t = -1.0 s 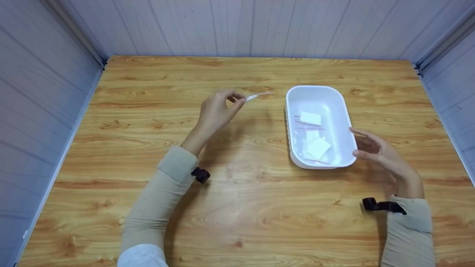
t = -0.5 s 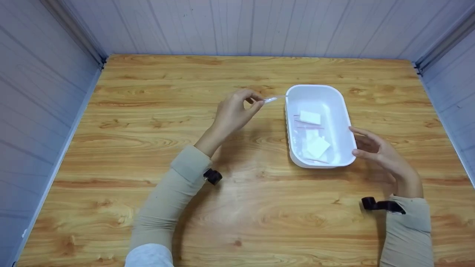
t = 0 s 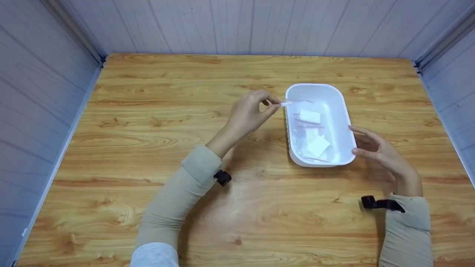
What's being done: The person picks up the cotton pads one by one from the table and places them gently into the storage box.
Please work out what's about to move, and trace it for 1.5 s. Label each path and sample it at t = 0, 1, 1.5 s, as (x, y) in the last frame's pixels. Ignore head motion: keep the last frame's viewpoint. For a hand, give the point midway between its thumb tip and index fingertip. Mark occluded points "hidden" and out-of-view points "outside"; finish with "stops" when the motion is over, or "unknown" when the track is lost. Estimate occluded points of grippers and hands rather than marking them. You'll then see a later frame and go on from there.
cotton pad in a clear zip bag: (292, 103) (324, 116) (327, 123)
left hand: (277, 104) (310, 117) (315, 120)

